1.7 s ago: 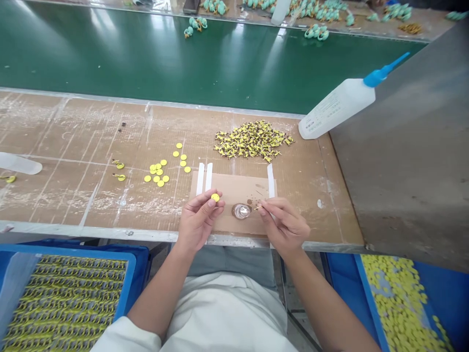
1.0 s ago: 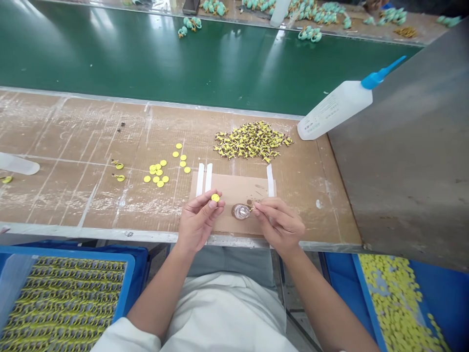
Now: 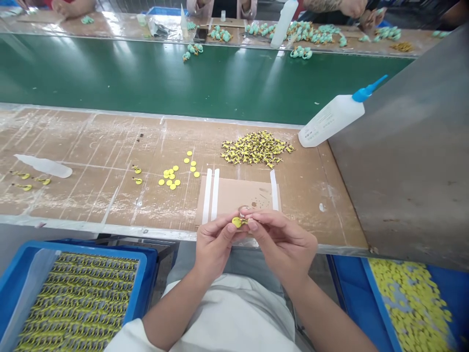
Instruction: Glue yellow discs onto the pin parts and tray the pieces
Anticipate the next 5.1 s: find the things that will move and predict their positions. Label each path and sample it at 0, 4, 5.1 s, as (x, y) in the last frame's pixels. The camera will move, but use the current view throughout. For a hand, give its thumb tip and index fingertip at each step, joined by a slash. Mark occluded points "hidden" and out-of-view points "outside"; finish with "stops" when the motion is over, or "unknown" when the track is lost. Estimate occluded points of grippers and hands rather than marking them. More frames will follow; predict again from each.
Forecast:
yellow disc: (237, 222) (243, 268) (252, 276)
yellow and black pin part: (245, 221) (244, 260) (250, 263)
right hand: (252, 223)/(254, 220) (251, 279)/(239, 245) (252, 264)/(244, 254)

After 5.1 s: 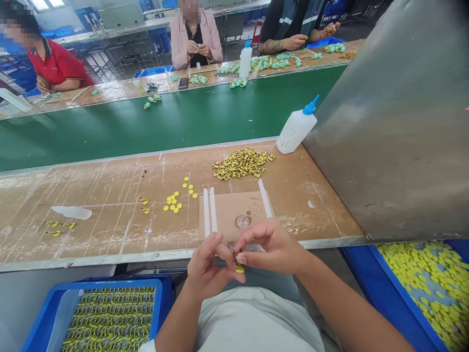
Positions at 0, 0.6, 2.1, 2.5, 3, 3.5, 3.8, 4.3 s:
yellow disc: (240, 270) (237, 261) (233, 262) (238, 271) (239, 264) (242, 268) (239, 267) (237, 271)
yellow and black pin part: (238, 261) (237, 250) (234, 250) (238, 259) (238, 252) (240, 257) (237, 255) (238, 259)
left hand: (244, 283)/(218, 235) (241, 271)/(216, 227) (236, 273)/(199, 218) (241, 286)/(205, 219) (242, 276)/(197, 223) (244, 280)/(202, 225) (242, 279)/(197, 226) (242, 285)/(198, 224)
right hand: (237, 261)/(234, 256) (237, 256)/(233, 240) (239, 271)/(244, 263) (245, 273)/(246, 275) (249, 262)/(248, 271) (256, 265)/(254, 279) (249, 269)/(246, 273) (252, 276)/(256, 261)

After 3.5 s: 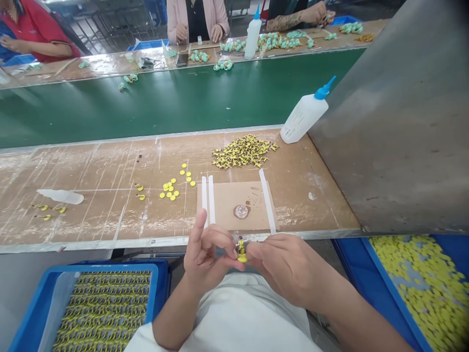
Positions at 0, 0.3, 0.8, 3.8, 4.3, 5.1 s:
left hand: (244, 270)/(201, 213) (242, 270)/(196, 215) (242, 276)/(197, 212) outside outside outside/(76, 350)
right hand: (256, 255)/(254, 270) (249, 259)/(246, 264) (252, 266)/(258, 253) unknown

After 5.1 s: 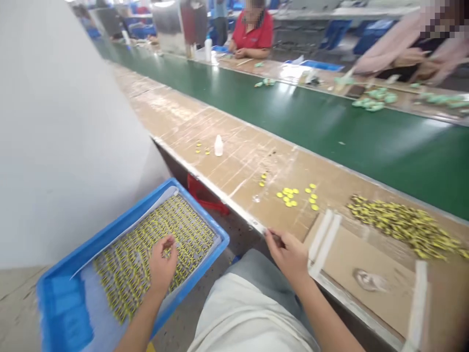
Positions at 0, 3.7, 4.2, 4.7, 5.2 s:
assembled yellow disc and pin piece: (262, 184) (120, 332) (123, 333) hidden hidden
assembled yellow disc and pin piece: (264, 176) hidden hidden hidden (162, 289)
left hand: (173, 246)/(171, 238) (120, 325)/(116, 328) (121, 324)/(116, 328) (167, 283)/(156, 266) (173, 293)/(171, 280)

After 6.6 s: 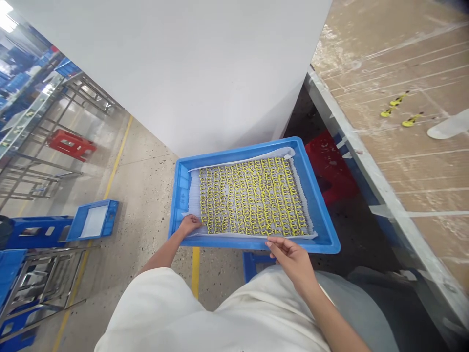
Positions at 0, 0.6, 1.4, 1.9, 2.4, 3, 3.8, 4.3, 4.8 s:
left hand: (202, 219)/(200, 219) (202, 217)/(200, 217) (333, 228)/(329, 214) unknown

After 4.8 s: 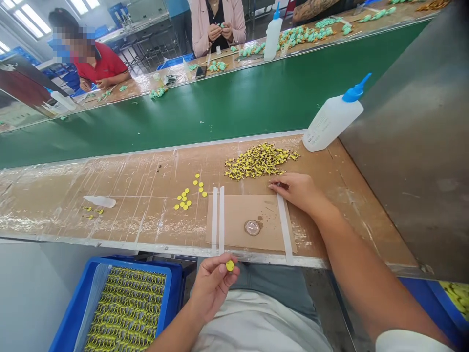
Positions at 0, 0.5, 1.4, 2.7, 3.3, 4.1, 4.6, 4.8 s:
yellow disc: (230, 265) (220, 243) (222, 212) (220, 216) (220, 215) (232, 238) (235, 246) (234, 249)
yellow and black pin part: (273, 183) (273, 183) (274, 207) (257, 223) (256, 223) (240, 241) (235, 243) (234, 243)
left hand: (228, 269)/(228, 261) (218, 246)/(216, 236) (220, 216)/(219, 208) (219, 218)/(218, 210) (219, 218)/(218, 211) (231, 239)/(232, 230) (237, 251)/(234, 237) (236, 254)/(231, 239)
right hand: (272, 186)/(271, 186) (275, 184)/(271, 186) (279, 205)/(281, 201) (266, 227)/(262, 226) (264, 228)/(259, 227) (246, 240)/(250, 236) (239, 240)/(242, 236) (239, 240)/(240, 237)

